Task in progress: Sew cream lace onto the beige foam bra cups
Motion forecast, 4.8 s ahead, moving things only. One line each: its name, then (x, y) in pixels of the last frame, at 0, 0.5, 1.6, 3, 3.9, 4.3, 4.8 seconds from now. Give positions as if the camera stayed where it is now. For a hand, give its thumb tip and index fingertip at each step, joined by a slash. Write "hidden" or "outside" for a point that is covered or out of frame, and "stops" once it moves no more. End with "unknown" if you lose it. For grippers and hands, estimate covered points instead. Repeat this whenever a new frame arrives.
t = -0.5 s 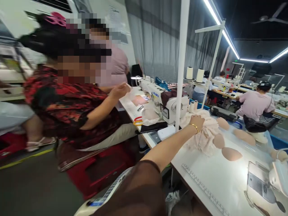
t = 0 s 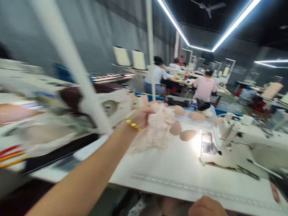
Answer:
cream lace piece: (158, 120) (181, 153) (198, 165) (195, 168) (194, 170) (195, 175) (200, 158)
beige foam bra cup: (176, 128) (176, 128) (176, 128) (177, 126) (194, 160) (197, 173) (202, 158)
left hand: (168, 106)/(169, 100) (188, 145)/(193, 140) (182, 157)/(197, 155) (184, 133)/(185, 131) (199, 151)/(199, 147) (202, 171)/(199, 165) (198, 164)/(195, 165)

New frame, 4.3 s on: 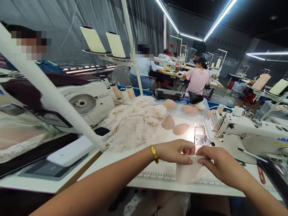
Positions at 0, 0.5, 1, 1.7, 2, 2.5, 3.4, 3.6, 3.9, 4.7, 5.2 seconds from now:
cream lace piece: (188, 170) (193, 152) (189, 147) (196, 145) (190, 140) (190, 139) (189, 138) (188, 138) (189, 136) (194, 133) (192, 140)
beige foam bra cup: (189, 167) (195, 150) (195, 144) (200, 145) (199, 144) (200, 143) (200, 144) (200, 144) (200, 141) (199, 135) (199, 144)
left hand: (194, 166)/(191, 160) (191, 158)/(188, 159) (188, 135)/(184, 139) (197, 154)/(192, 152) (197, 150)/(194, 151) (197, 149)/(194, 152) (198, 149)/(197, 152) (198, 150)/(197, 152) (200, 147)/(198, 149) (202, 143)/(200, 144) (193, 148)/(200, 147)
right hand: (200, 160)/(195, 162) (200, 155)/(197, 159) (204, 153)/(199, 158) (206, 148)/(203, 153) (208, 150)/(203, 152) (209, 152)/(205, 154) (208, 154)/(203, 154) (208, 152)/(203, 152) (208, 149)/(203, 149) (209, 147)/(205, 147) (203, 147)/(202, 141)

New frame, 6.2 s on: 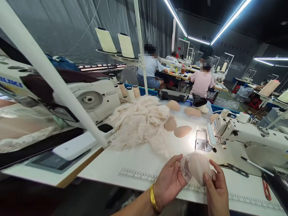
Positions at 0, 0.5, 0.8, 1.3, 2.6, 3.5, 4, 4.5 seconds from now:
cream lace piece: (193, 167) (193, 168) (195, 168) (200, 191) (204, 166) (205, 157) (206, 154) (206, 151)
beige foam bra cup: (199, 168) (196, 169) (198, 169) (210, 185) (206, 154) (205, 151) (205, 149) (205, 147)
left hand: (186, 155)/(190, 155) (195, 150)/(195, 155) (199, 152)/(199, 157) (201, 199)/(198, 196) (196, 159)/(196, 161) (196, 149)/(195, 153) (200, 145)/(197, 151) unknown
right hand: (206, 173)/(209, 160) (203, 176)/(205, 165) (204, 175)/(205, 165) (204, 175)/(204, 167) (214, 154)/(206, 155) (210, 158)/(204, 160) (215, 154)/(209, 156) (217, 150)/(212, 149)

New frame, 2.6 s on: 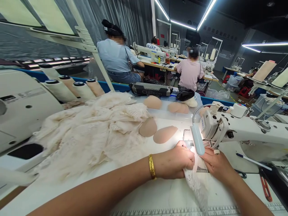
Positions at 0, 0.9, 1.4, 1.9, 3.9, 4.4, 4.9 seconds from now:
cream lace piece: (196, 177) (195, 165) (196, 160) (198, 156) (196, 153) stops
beige foam bra cup: (197, 161) (196, 157) (195, 154) (196, 150) stops
left hand: (185, 171)/(183, 175) (184, 156)/(183, 162) (189, 151)/(186, 158) unknown
right hand: (207, 158)/(198, 160) (202, 166)/(195, 169) (208, 158)/(201, 161) (210, 152)/(204, 151) (209, 153)/(203, 150) (209, 150)/(204, 151) (208, 154)/(203, 155)

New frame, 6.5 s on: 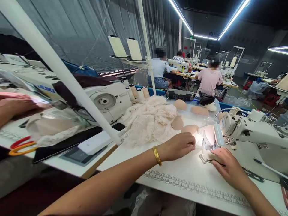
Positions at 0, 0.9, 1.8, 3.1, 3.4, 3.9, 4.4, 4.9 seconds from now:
cream lace piece: (189, 157) (195, 167) (201, 166) (195, 144) (196, 143) (196, 141) (201, 136) (202, 134)
beige foam bra cup: (190, 130) (196, 164) (200, 160) (204, 151) (205, 151) (205, 149) (206, 143) (206, 141)
left hand: (193, 148)/(191, 150) (196, 147)/(191, 149) (195, 149)/(194, 151) (203, 152)/(201, 156) (205, 152)/(203, 155) (208, 155)/(205, 153) unknown
right hand: (214, 162)/(210, 154) (212, 154)/(211, 161) (215, 153)/(208, 156) (218, 155)/(211, 155) (219, 156)/(212, 157) (219, 156)/(213, 157) (219, 154)/(213, 152) (220, 155)/(213, 153)

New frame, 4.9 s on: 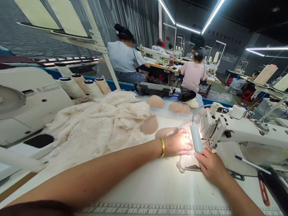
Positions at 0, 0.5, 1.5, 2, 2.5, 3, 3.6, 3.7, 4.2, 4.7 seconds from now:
cream lace piece: (181, 138) (183, 136) (172, 188) (177, 180) (178, 181) (192, 196) (194, 189) (194, 188) (193, 185) (191, 182)
beige foam bra cup: (188, 144) (188, 141) (179, 189) (183, 181) (184, 181) (197, 175) (195, 169) (195, 168) (195, 166) (194, 164)
left hand: (190, 152)/(190, 154) (188, 143)/(187, 147) (175, 195)/(183, 172) (174, 163)/(180, 162) (183, 165)/(186, 163) (181, 188)/(180, 200) (181, 173)/(185, 179) (181, 170)/(185, 176) (184, 170)/(185, 174) (181, 166)/(185, 172)
right hand: (202, 159)/(194, 158) (201, 157)/(194, 155) (193, 176)/(193, 155) (186, 182)/(197, 158) (186, 183)/(197, 159) (200, 164)/(194, 170) (203, 159)/(196, 161) (204, 157)/(197, 159) stops

